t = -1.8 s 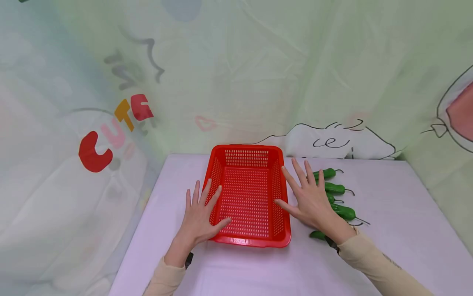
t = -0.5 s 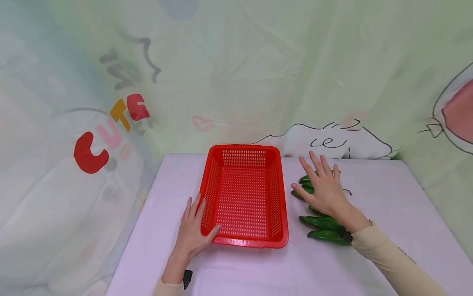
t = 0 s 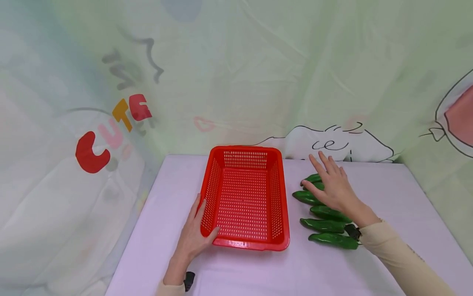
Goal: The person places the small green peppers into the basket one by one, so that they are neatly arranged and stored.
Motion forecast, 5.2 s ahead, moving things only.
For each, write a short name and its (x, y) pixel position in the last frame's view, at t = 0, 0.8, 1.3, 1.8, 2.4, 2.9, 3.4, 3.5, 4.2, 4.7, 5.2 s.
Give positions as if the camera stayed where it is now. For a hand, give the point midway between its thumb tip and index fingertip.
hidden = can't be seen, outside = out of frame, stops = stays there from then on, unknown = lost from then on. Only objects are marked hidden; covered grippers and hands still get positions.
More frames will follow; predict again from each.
small slender green pepper: (313, 178) (313, 178) (313, 178) (313, 178) (313, 178) (317, 174) (313, 175) (313, 175) (313, 169) (311, 156) (293, 153)
right hand: (317, 169) (326, 164) (334, 167) (336, 171) (333, 177) (336, 176) (335, 178) (335, 178) (334, 170) (333, 156) (322, 147)

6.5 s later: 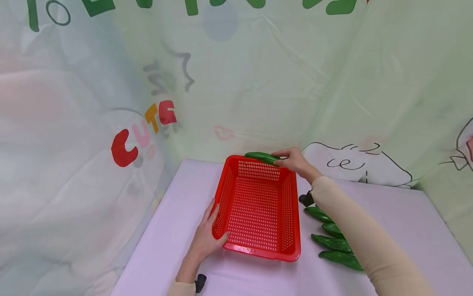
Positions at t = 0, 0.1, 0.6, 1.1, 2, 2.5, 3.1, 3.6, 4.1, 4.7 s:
small slender green pepper: (263, 157) (261, 158) (253, 164) (250, 172) (252, 181) stops
right hand: (284, 159) (282, 160) (272, 163) (269, 170) (271, 178) (271, 178) (273, 173) (273, 161) (281, 156) (301, 157)

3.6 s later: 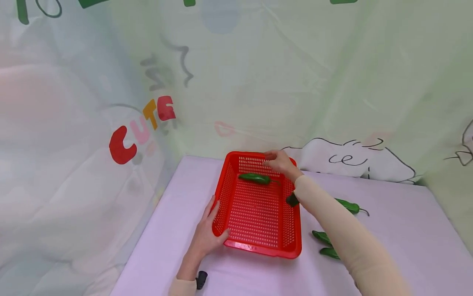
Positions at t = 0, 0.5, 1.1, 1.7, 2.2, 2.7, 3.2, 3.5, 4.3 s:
right hand: (274, 158) (282, 152) (303, 154) (325, 164) (341, 176) (352, 189) (353, 195) (354, 197) (355, 203)

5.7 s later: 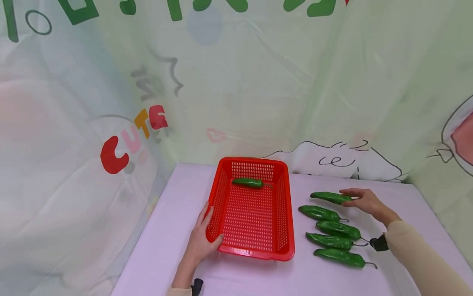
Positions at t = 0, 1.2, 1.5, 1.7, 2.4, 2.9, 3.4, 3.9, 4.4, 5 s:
glossy green pepper: (331, 197) (325, 188) (323, 186) (322, 185) (319, 182) (315, 178) (310, 175) (303, 173) (290, 172) (274, 170)
right hand: (351, 197) (343, 188) (340, 187) (338, 186) (332, 184) (328, 180) (323, 176) (316, 175) (304, 174) (287, 171)

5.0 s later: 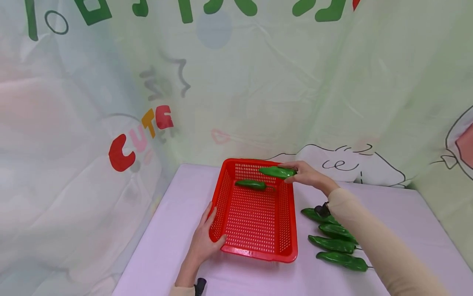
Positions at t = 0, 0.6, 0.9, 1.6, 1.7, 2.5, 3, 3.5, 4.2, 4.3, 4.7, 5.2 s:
glossy green pepper: (279, 172) (264, 176) (258, 177) (249, 183) (248, 184) (247, 189) (247, 191) (246, 193) (246, 196) (246, 196) (246, 192) (247, 191)
right hand: (292, 173) (278, 176) (273, 178) (263, 184) (262, 184) (261, 188) (262, 191) (261, 191) (265, 192) (264, 192) (267, 189) (269, 186)

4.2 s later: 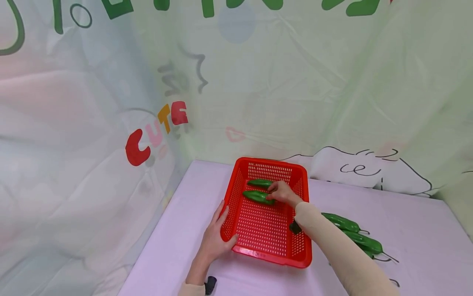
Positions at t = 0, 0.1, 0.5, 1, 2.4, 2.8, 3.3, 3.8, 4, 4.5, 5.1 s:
plump green pepper: (341, 222) (341, 222) (341, 222) (341, 222) (341, 222) (341, 222) (341, 222) (341, 222) (341, 222) (349, 227) (353, 227)
right hand: (278, 194) (278, 193) (280, 191) (283, 187) (327, 177) (342, 184) (355, 201) (360, 213) (359, 216) (361, 223) (363, 223)

